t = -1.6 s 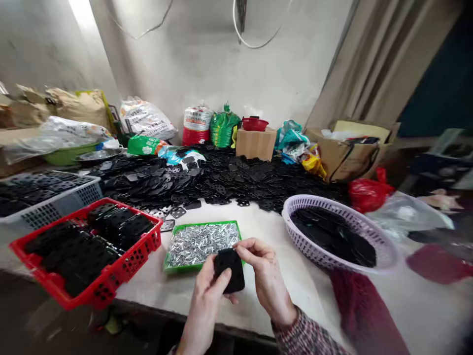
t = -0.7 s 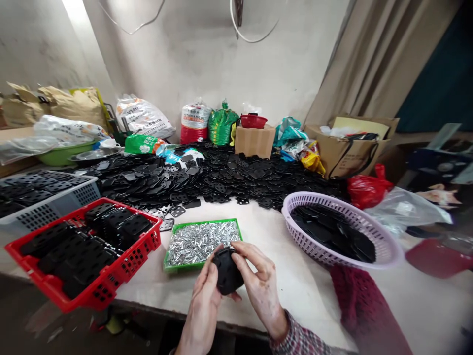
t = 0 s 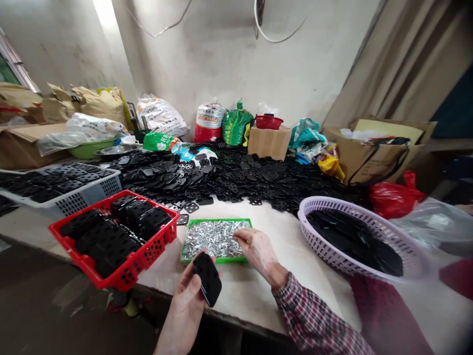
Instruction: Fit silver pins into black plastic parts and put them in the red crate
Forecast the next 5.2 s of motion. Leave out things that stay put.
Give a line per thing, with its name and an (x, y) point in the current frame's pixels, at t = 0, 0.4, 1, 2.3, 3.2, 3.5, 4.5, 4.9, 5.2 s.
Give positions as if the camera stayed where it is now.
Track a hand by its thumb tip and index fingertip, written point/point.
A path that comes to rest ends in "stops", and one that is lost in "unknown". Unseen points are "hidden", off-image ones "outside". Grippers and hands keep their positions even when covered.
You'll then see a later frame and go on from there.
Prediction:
black plastic hinged part: (208, 278) (201, 277) (222, 275) (218, 291) (212, 268) (212, 268) (218, 273) (218, 273) (225, 275)
silver pin: hidden hidden (229, 251) hidden (226, 260) (226, 262) (231, 263) (233, 263) (238, 266)
left hand: (197, 272)/(199, 255) (192, 267)/(195, 252) (226, 265)/(217, 246) (225, 271)/(227, 258) (220, 269)/(204, 244) (218, 268)/(205, 243) (224, 272)/(210, 247) (227, 270)/(212, 248) (233, 274)/(219, 250)
right hand: (235, 237)/(230, 241) (226, 243)/(223, 249) (234, 248)/(232, 247) (227, 262)/(215, 260) (236, 263)/(230, 269) (236, 263)/(228, 267) (237, 265)/(236, 275) (237, 265)/(233, 268) (243, 265)/(240, 273)

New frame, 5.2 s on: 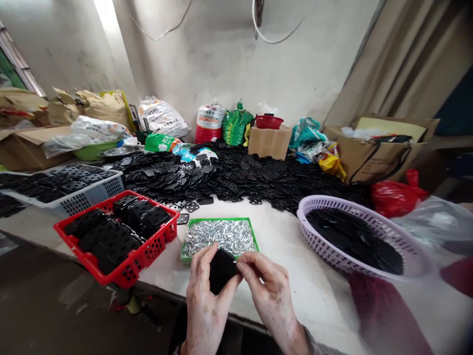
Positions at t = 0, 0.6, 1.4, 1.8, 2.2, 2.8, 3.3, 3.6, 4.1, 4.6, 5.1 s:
black plastic hinged part: (222, 271) (214, 274) (231, 275) (233, 277) (246, 293) (243, 288) (243, 294) (243, 292) (242, 292) (230, 273) (239, 280)
silver pin: (235, 262) (239, 262) (244, 262) hidden hidden hidden hidden hidden hidden (271, 274) (268, 272)
left hand: (231, 270)/(217, 247) (218, 265)/(208, 248) (237, 276)/(227, 248) (241, 278)/(235, 252) (242, 272)/(259, 273) (245, 270)/(249, 267) (240, 266)/(253, 276) (245, 277)/(245, 269) (241, 270)/(243, 274) (224, 260)/(224, 248) (235, 267)/(228, 249)
right hand: (239, 262)/(237, 269) (254, 252)/(254, 258) (251, 266)/(242, 268) (248, 261)/(241, 269) (243, 259)/(244, 261) (248, 259)/(249, 262) (248, 264)/(250, 267) (253, 264)/(252, 266) (256, 267)/(249, 267) (269, 266)/(267, 272) (269, 267)/(268, 272)

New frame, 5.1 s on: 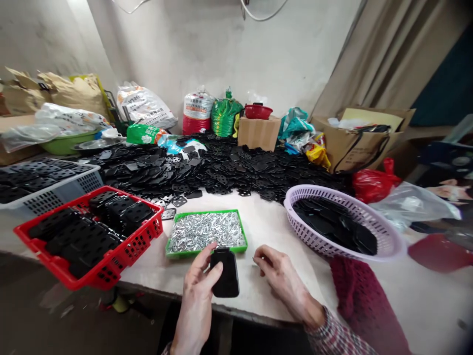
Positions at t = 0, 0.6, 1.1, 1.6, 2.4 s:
black plastic hinged part: (225, 273) (235, 278) (234, 278) (225, 283) (152, 256)
silver pin: (255, 262) (246, 254) (247, 254) hidden hidden
left hand: (220, 260)/(215, 243) (232, 266)/(226, 246) (230, 265)/(225, 246) (224, 273)/(224, 246) (139, 241)/(149, 227)
right hand: (256, 258)/(255, 262) (249, 258)/(245, 247) (249, 255)/(244, 240) (238, 257)/(236, 248) (149, 232)/(150, 233)

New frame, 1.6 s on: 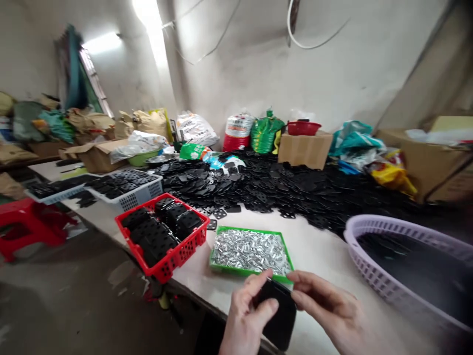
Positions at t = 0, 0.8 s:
black plastic hinged part: (276, 313) (208, 262)
left hand: (275, 301)/(273, 271) (199, 246)/(205, 235)
right hand: (291, 287)/(286, 275) (208, 240)/(206, 240)

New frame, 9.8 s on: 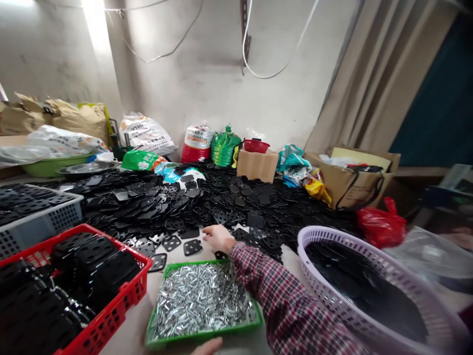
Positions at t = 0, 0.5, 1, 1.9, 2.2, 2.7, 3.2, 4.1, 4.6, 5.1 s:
perforated black plastic plate: (222, 255) (208, 249) (261, 266) (270, 337) (258, 331) (268, 307) (270, 307) (280, 340) (222, 339) (191, 341)
solid black plastic plate: hidden hidden hidden (337, 283) (347, 274) (296, 303) (280, 318) outside (225, 353) (192, 352)
right hand: (200, 237)/(202, 234) (199, 245)/(201, 240) (265, 261)/(263, 263) (339, 295)/(336, 291) (347, 268)/(342, 270) (314, 310)/(304, 308) (297, 315)/(289, 303) (298, 323)/(286, 304) (262, 308)/(253, 311) (217, 307)/(216, 314)

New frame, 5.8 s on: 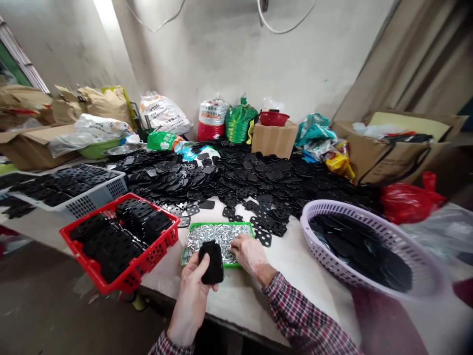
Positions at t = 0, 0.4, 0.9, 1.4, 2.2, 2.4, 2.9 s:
perforated black plastic plate: (211, 260) (223, 263) (245, 261) (255, 262) (242, 272) (232, 276) (210, 265)
solid black plastic plate: (211, 265) (224, 268) (246, 266) (257, 267) (245, 281) (233, 283) (211, 271)
silver pin: hidden (241, 242) (256, 243) (263, 245) hidden hidden hidden
left hand: (209, 253)/(209, 249) (222, 256)/(223, 252) (245, 254)/(247, 247) (257, 260)/(257, 250) (231, 266)/(235, 256) (219, 273)/(220, 263) (203, 260)/(203, 249)
right hand: (228, 245)/(231, 248) (242, 242)/(239, 235) (260, 245)/(259, 241) (266, 244)/(266, 247) (252, 255)/(244, 248) (240, 256)/(230, 245) (230, 253)/(230, 260)

